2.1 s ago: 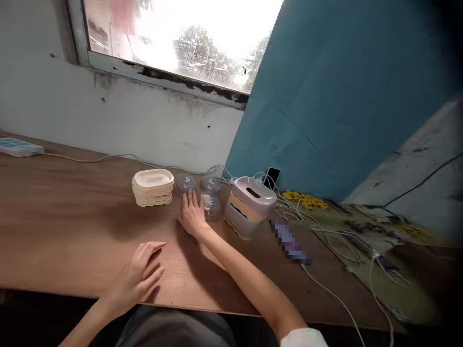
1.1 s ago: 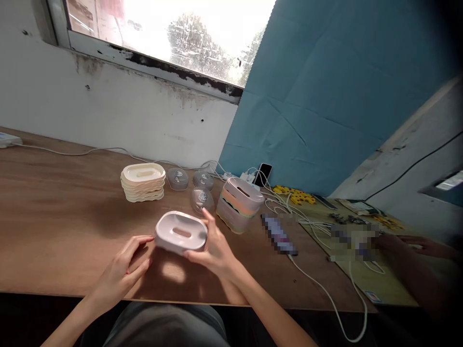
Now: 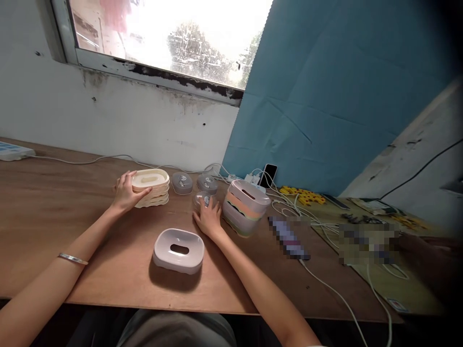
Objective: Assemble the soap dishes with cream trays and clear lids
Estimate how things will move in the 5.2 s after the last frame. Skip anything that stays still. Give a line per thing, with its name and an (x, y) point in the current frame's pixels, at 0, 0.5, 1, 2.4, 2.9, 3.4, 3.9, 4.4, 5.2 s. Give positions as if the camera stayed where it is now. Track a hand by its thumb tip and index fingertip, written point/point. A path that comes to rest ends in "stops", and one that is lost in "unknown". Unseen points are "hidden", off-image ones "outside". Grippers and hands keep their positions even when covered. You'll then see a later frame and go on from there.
lilac soap dish: (179, 251) (179, 251) (177, 253) (221, 212) (194, 221) (197, 209) (193, 198) (183, 180) (184, 179)
cream tray: (149, 179) (141, 171) (126, 164) hidden (190, 233) (194, 228) (189, 205) hidden hidden
clear lid with sticker: (205, 200) (199, 203) (176, 239) (216, 208) (199, 212) (199, 204) (195, 191) (183, 174) (184, 173)
left hand: (151, 187)/(139, 173) (143, 180)/(128, 166) (119, 168)/(111, 160) unknown
right hand: (196, 212)/(200, 197) (198, 211)/(199, 199) (185, 261)/(176, 235) (229, 226)/(232, 208) (194, 255)/(207, 216) (206, 233)/(207, 221) (197, 211)/(203, 197) (185, 182)/(185, 173) (220, 214)/(215, 202)

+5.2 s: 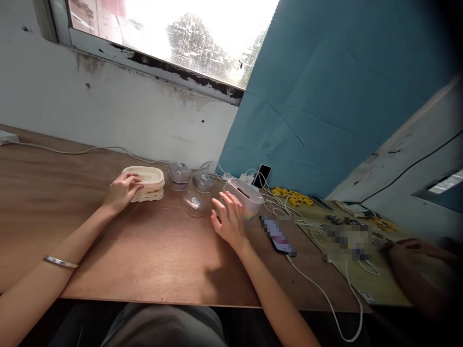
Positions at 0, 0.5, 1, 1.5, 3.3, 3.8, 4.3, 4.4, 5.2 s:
lilac soap dish: (245, 194) (244, 193) (203, 202) (189, 226) (184, 235) (180, 269) (177, 273) stops
cream tray: (144, 175) (142, 173) (177, 204) (185, 244) (183, 235) (180, 267) (178, 271) (178, 270) (177, 266)
clear lid with sticker: (194, 202) (194, 202) (194, 202) (194, 202) (194, 202) (194, 206) (196, 223) (187, 243) (179, 261)
stack of soap dishes: (246, 211) (246, 211) (246, 211) (246, 211) (224, 203) stops
pink soap dish: (244, 204) (244, 204) (244, 204) (244, 204) (228, 189) stops
left hand: (143, 183)/(141, 183) (141, 181)/(139, 176) (169, 209)/(170, 208) (172, 230)/(173, 200) (173, 254)/(189, 221) (166, 292)/(173, 237) (161, 302)/(168, 237) (162, 302)/(166, 234) (166, 284)/(169, 239)
right hand: (214, 212)/(211, 200) (244, 201)/(260, 186) (211, 222)/(219, 199) (189, 243)/(196, 210) (223, 218)/(239, 199) (192, 221)/(194, 204) (203, 241)/(205, 231) (204, 267)/(203, 251) (194, 289)/(185, 270)

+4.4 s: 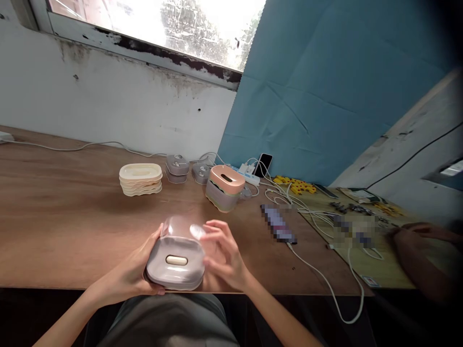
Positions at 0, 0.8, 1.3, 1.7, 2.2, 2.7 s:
lilac soap dish: (176, 263) (174, 261) (175, 262) (174, 264) (173, 264) (176, 248)
cream tray: (176, 260) (174, 257) (175, 259) (174, 260) (173, 260) (175, 243)
clear lid with sticker: (184, 234) (176, 252) (176, 254) (176, 256) (175, 257) (178, 239)
left hand: (161, 290)/(163, 227) (164, 274)/(167, 231) (165, 273)/(166, 232) (160, 277)/(164, 234) (158, 278)/(162, 233) (154, 250)/(148, 224)
right hand: (202, 257)/(200, 241) (192, 278)/(182, 260) (192, 279)/(187, 246) (191, 285)/(189, 245) (194, 286)/(196, 237) (195, 280)/(198, 235)

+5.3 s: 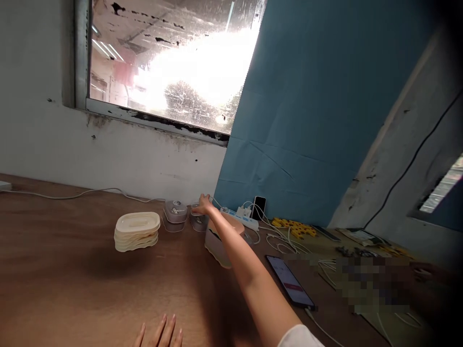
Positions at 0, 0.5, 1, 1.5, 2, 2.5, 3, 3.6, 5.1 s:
pink soap dish: (234, 227) (234, 227) (234, 227) (234, 227) (234, 227) (234, 227) (234, 227) (234, 227) (194, 310)
cream tray: (137, 223) (137, 223) (137, 223) (137, 223) (137, 223) (141, 222) (189, 291) (187, 308) (174, 343)
clear lid with sticker: hidden hidden (249, 236) (250, 236) (253, 236) (274, 232) (273, 227) (199, 268) (196, 272)
right hand: (197, 204)/(200, 200) (196, 208)/(200, 205) (238, 195)/(239, 186) (246, 241)/(249, 235) (255, 239)/(259, 239) (278, 238)/(276, 240) (265, 245)/(276, 233) (210, 288)/(205, 263) outside/(209, 280)

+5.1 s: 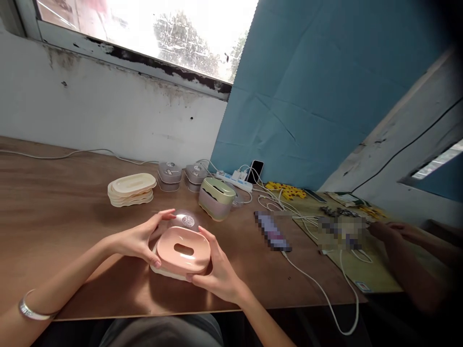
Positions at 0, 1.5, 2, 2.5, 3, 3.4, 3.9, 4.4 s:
pink soap dish: (183, 251) (179, 260) (180, 260) (181, 261) (184, 244) (183, 245) (183, 243) (179, 246)
cream tray: (168, 272) (178, 260) (179, 259) (180, 260) (182, 243) hidden hidden hidden
clear lid with sticker: (184, 221) (184, 221) (184, 221) (187, 223) (185, 230) (182, 237) (183, 234) (179, 236)
left hand: (160, 267)/(175, 212) (156, 289)/(178, 238) (155, 287)/(178, 241) (156, 282)/(180, 235) (167, 256)/(170, 210) (169, 261)/(176, 218) (170, 253)/(177, 216) (165, 252)/(175, 217)
right hand: (192, 278)/(198, 229) (188, 289)/(195, 238) (188, 286)/(195, 235) (187, 239)/(190, 216) (189, 254)/(190, 222) (187, 268)/(186, 232) (186, 267)/(185, 231) (184, 262)/(184, 227)

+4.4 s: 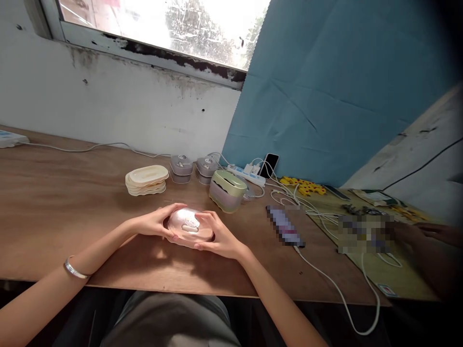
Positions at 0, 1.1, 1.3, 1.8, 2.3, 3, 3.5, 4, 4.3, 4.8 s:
pink soap dish: (190, 231) (191, 216) (186, 206) (186, 194) (193, 194) (194, 188) stops
clear lid with sticker: (190, 223) (191, 208) (186, 199) (185, 187) (193, 188) (194, 182) stops
green soap dish: (229, 181) (229, 181) (229, 181) (229, 181) (229, 181) (229, 181) (234, 182) (220, 198) (199, 236) (190, 260)
clear lid with sticker: hidden hidden hidden (252, 191) (252, 191) (254, 191) (247, 190) (251, 189) (235, 186) (194, 247)
left hand: (177, 238)/(186, 207) (181, 226)/(174, 229) (180, 223)/(181, 222) (177, 207)/(184, 193) (191, 197)/(196, 186) (201, 189)/(205, 172) (232, 187)/(236, 190) (210, 207)/(223, 209) (195, 250)/(207, 252) (181, 271)/(181, 226)
right hand: (194, 248)/(194, 216) (202, 233)/(202, 229) (196, 241)/(194, 234) (195, 241)/(193, 226) (194, 242)/(193, 227) (257, 196)/(264, 188) (244, 195)/(251, 189) (262, 189)/(266, 188) (244, 205)/(250, 194) (201, 277)/(211, 246)

